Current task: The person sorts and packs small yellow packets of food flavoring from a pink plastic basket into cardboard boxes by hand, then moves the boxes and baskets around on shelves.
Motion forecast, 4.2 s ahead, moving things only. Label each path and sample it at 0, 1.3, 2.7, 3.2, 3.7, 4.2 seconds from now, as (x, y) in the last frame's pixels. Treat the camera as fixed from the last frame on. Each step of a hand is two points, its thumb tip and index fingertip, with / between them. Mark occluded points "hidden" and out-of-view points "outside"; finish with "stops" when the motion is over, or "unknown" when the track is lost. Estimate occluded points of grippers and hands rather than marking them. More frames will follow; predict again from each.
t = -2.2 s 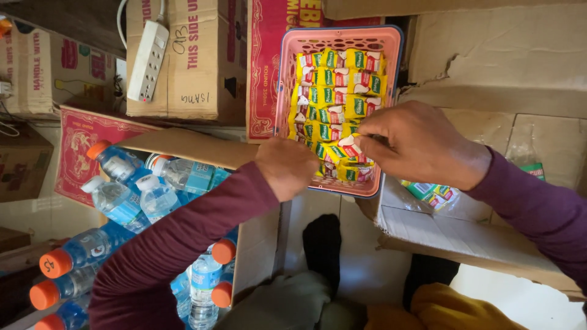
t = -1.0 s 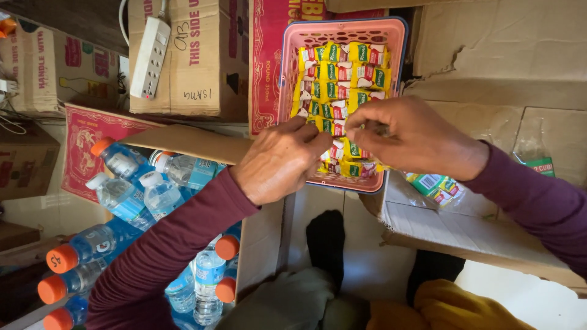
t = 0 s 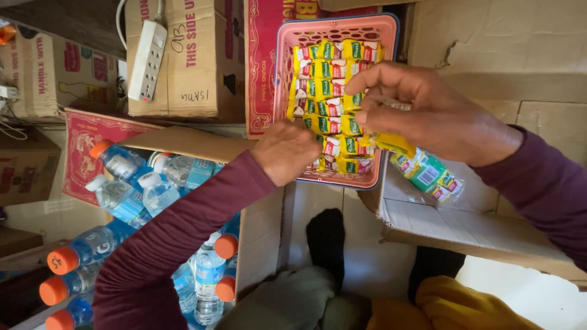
yellow flavoring packet: (394, 144) (355, 114) (357, 122) (358, 123) (346, 129) (302, 119)
yellow flavoring packet: hidden (372, 139) (389, 126) (383, 133) (382, 144) (429, 151)
left hand: (304, 152)/(302, 155) (347, 127)/(345, 105) (343, 123)/(348, 109) (364, 142)/(351, 122) (343, 147)/(352, 121) (304, 122)/(322, 98)
right hand: (363, 120)/(348, 99) (362, 108)/(358, 79) (389, 119)/(384, 95) (377, 124)/(378, 103) (376, 143)/(375, 118) (417, 117)/(392, 112)

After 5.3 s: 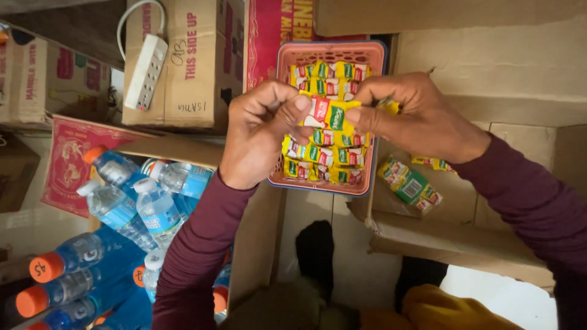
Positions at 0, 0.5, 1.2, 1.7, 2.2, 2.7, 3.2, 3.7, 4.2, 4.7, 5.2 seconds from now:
yellow flavoring packet: (328, 115) (333, 157) (326, 162) hidden hidden hidden hidden hidden (320, 152) stops
yellow flavoring packet: (389, 108) (374, 143) (367, 133) (338, 114) (320, 122) (315, 138) (315, 150) (326, 160) (304, 142) (315, 132) (314, 148)
clear plastic wrapper scrap: hidden hidden hidden (339, 94) (342, 108) (328, 141) (333, 155) (356, 135) (482, 48) (478, 39) (478, 39)
left hand: (305, 104)/(304, 111) (315, 167)/(327, 164) (315, 167)/(327, 160) (334, 138)/(329, 129) (308, 136)/(309, 139) (315, 145)/(307, 131) (315, 151)/(308, 145) (319, 152)/(324, 145) (293, 131)/(305, 113) (303, 131)/(306, 115) (307, 143)/(309, 137)
right hand: (352, 120)/(356, 128) (345, 153)/(345, 149) (366, 143)/(348, 105) (355, 109)/(346, 94) (351, 110)/(342, 113) (331, 140)/(328, 150) (342, 146)/(337, 155) (370, 120)/(371, 133) (507, 42)/(507, 44) (354, 149)/(350, 131) (324, 159)/(326, 163)

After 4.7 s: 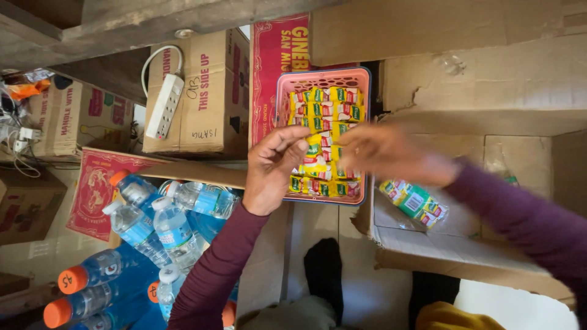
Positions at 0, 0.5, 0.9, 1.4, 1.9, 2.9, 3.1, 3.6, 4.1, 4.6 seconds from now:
yellow flavoring packet: (316, 147) (317, 161) (318, 145) (325, 100) (329, 107) (321, 103) hidden hidden hidden (303, 121)
yellow flavoring packet: (403, 150) (403, 150) (403, 150) (403, 150) (403, 150) (403, 150) (403, 150) (403, 150) (403, 150) (381, 201)
left hand: (305, 146)/(308, 132) (310, 157)/(311, 151) (287, 132)/(292, 131) (312, 106)/(319, 99) (318, 110)/(312, 78) (310, 117)/(314, 97) (304, 117)/(311, 106) (304, 121)/(312, 111) (316, 141)/(316, 115) (351, 238)/(346, 207)
right hand: (352, 161)/(348, 146) (325, 170)/(327, 174) (335, 150)/(331, 151) (340, 118)/(337, 122) (340, 102)/(341, 107) (335, 103)/(334, 104) (353, 96)/(350, 95) (409, 162)/(410, 162) (406, 172)/(418, 161) (383, 211)/(374, 209)

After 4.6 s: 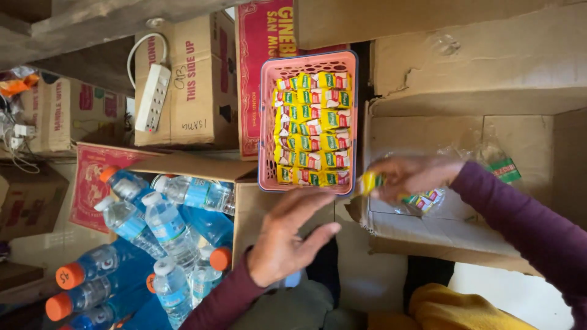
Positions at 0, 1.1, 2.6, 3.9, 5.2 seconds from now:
yellow flavoring packet: (370, 182) (334, 221) (329, 219) hidden (289, 72)
yellow flavoring packet: hidden hidden (363, 198) (382, 143) (384, 146)
left hand: (334, 225)/(328, 194) (328, 222)/(329, 218) (319, 219)/(320, 211) (285, 83)/(294, 67) (279, 97)/(283, 90)
right hand: (373, 192)/(364, 189) (349, 234)/(346, 222) (345, 219)/(354, 222) (359, 153)/(360, 158) (360, 155)/(359, 158)

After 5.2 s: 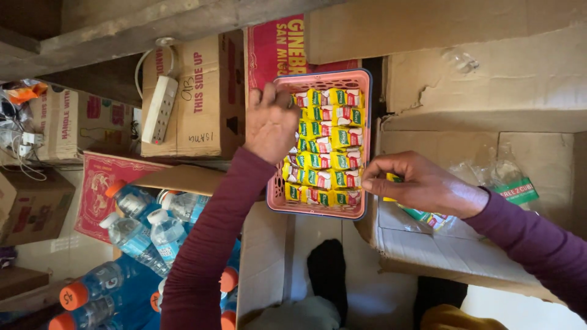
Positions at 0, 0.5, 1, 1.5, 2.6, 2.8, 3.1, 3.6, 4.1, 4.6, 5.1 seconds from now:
yellow flavoring packet: (393, 181) (392, 183) (391, 185) (339, 152) hidden hidden hidden hidden (299, 102) (295, 117) (295, 117)
yellow flavoring packet: hidden hidden hidden (371, 174) (382, 187) (385, 188) (386, 184) (390, 181) (430, 184) (413, 209) (371, 194)
yellow flavoring packet: hidden hidden hidden hidden hidden hidden hidden hidden (434, 206) (414, 225) (412, 208)
left hand: (284, 122)/(289, 116) (289, 122)/(296, 113) (287, 121)/(292, 111) (318, 147)/(318, 150) (284, 129)/(291, 114) (284, 123)/(292, 109) (289, 121)/(294, 114) (290, 123)/(294, 112) (300, 123)/(298, 121) (406, 209)/(400, 212) (354, 195)/(354, 192)
right hand: (367, 186)/(366, 189) (366, 190)/(365, 192) (364, 193)/(364, 194) (345, 182)/(347, 149) (356, 183)/(355, 184) (358, 184)/(356, 185) (361, 181)/(359, 185) (366, 177)/(363, 182) (412, 148)/(393, 166) (427, 146)/(379, 166) (405, 221)/(395, 217)

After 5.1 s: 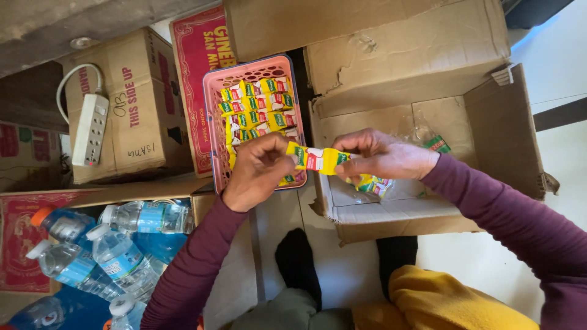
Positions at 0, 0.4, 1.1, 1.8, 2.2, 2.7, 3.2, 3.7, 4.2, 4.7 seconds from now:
yellow flavoring packet: (307, 158) (311, 177) (305, 184) (291, 174) (295, 184) (200, 130) (230, 144) (247, 156) (239, 153) (233, 150)
yellow flavoring packet: (343, 162) (335, 174) (332, 178) (328, 165) (329, 176) (354, 131) (342, 158) (338, 162) (284, 158) (295, 146)
left hand: (293, 162)/(292, 159) (316, 180)/(319, 158) (314, 185)/(311, 185) (307, 186)/(306, 168) (306, 191)/(310, 183) (206, 142)/(213, 121) (223, 151)/(231, 136) (236, 164)/(253, 135) (267, 165)/(270, 148) (227, 166)/(230, 160)
right hand: (339, 174)/(332, 174) (328, 188)/(322, 185) (325, 194)/(323, 190) (319, 182)/(320, 178) (321, 193)/(315, 187) (343, 130)/(347, 139) (328, 153)/(334, 161) (329, 163)/(331, 167) (293, 167)/(289, 164) (302, 153)/(302, 152)

